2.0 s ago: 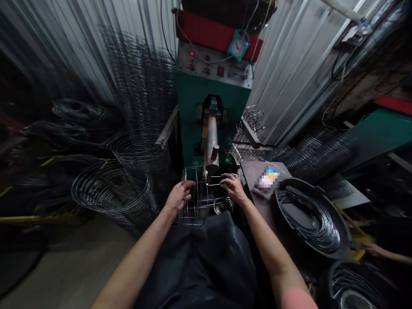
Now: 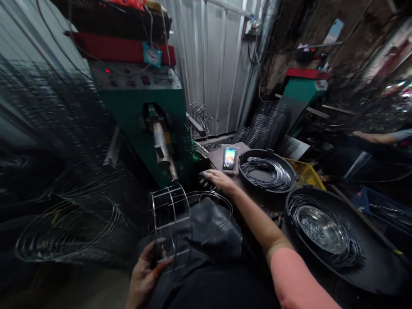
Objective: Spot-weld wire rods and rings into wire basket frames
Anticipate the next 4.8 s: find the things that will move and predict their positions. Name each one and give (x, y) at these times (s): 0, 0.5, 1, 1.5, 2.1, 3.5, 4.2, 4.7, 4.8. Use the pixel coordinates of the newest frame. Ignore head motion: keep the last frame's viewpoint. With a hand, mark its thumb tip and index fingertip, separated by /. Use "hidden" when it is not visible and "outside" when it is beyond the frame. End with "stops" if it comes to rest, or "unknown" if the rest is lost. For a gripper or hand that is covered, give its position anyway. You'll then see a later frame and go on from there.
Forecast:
wire basket frame with hoop handle: (174, 225) (165, 218) (164, 208) (170, 200) (171, 196) (174, 196) (173, 193) stops
left hand: (170, 258)/(162, 242) (158, 232)/(153, 227) (156, 204)/(155, 207) (161, 190)/(160, 196) (163, 185)/(160, 192) (163, 187)/(161, 194) (163, 184)/(161, 190) (162, 180)/(158, 187) (162, 180)/(159, 187)
right hand: (203, 175)/(200, 178) (218, 195)/(215, 191) (185, 188)/(186, 189) (186, 178)/(187, 179) (186, 175)/(187, 176) (192, 178)/(194, 179) (189, 174)/(193, 176) (186, 171)/(191, 172) (186, 171)/(190, 172)

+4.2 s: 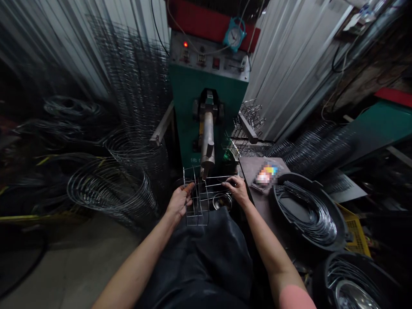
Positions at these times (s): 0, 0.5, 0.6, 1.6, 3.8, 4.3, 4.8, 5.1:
wire basket frame with hoop handle: (201, 196) (200, 191) (199, 191) (186, 226) hidden (208, 257) (192, 276) (191, 277)
left hand: (196, 184)/(190, 187) (195, 178)/(189, 183) (195, 178)/(189, 182) (152, 211)/(153, 202) unknown
right hand: (223, 182)/(226, 184) (220, 176)/(224, 179) (220, 176)/(223, 178) (237, 213)/(238, 208) (274, 171)/(276, 164) (254, 244)/(226, 216) (224, 189)/(222, 198) (223, 203)/(218, 209)

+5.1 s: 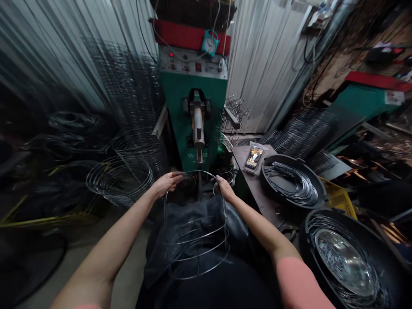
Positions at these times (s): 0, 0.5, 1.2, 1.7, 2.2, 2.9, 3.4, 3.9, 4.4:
wire basket frame with hoop handle: (196, 230) (198, 228) (201, 228) (203, 228) (203, 226) (207, 216) (206, 217) (207, 215) (200, 218)
left hand: (185, 177)/(185, 176) (183, 177)/(184, 175) (180, 179)/(184, 174) (181, 178)/(186, 174) (185, 176)/(190, 173) (192, 164)/(196, 164) stops
right hand: (216, 175)/(213, 182) (214, 175)/(213, 182) (207, 176)/(203, 171) (208, 175)/(202, 170) (208, 174)/(203, 171) (211, 166)/(206, 162) stops

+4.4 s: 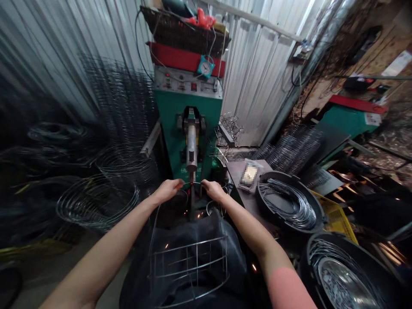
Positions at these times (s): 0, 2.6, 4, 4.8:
wire basket frame with hoop handle: (189, 251) (180, 237) (172, 220) (175, 212)
left hand: (182, 185)/(186, 186) (175, 242)/(174, 236) (170, 218)/(170, 218) unknown
right hand: (202, 185)/(200, 184) (338, 283)/(336, 275) (195, 189)/(196, 194) (195, 195)/(196, 197)

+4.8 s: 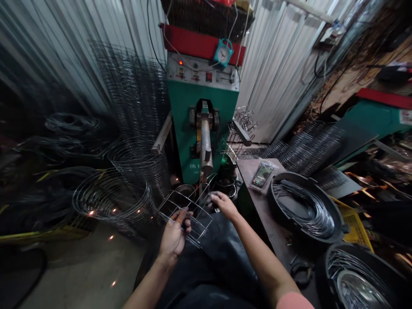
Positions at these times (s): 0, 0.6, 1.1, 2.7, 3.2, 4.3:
wire basket frame with hoop handle: (188, 215) (183, 214) (184, 232) (189, 231) (183, 241) (186, 219)
right hand: (209, 198)/(208, 200) (203, 214)/(201, 218) (209, 220)/(205, 227) unknown

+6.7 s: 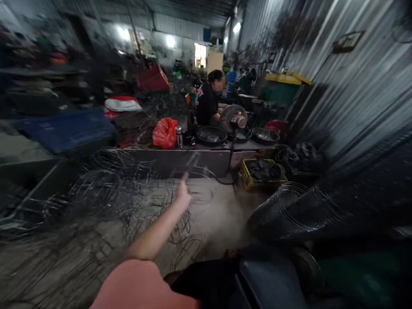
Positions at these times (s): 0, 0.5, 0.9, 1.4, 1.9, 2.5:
round wire basket frame: hidden hidden (299, 203) (295, 207) (331, 287) outside
left hand: (187, 175)/(189, 178) (201, 166)/(206, 169) (300, 229)/(302, 223) (306, 222)/(298, 217) (348, 236)/(332, 239) (363, 306)/(350, 288)

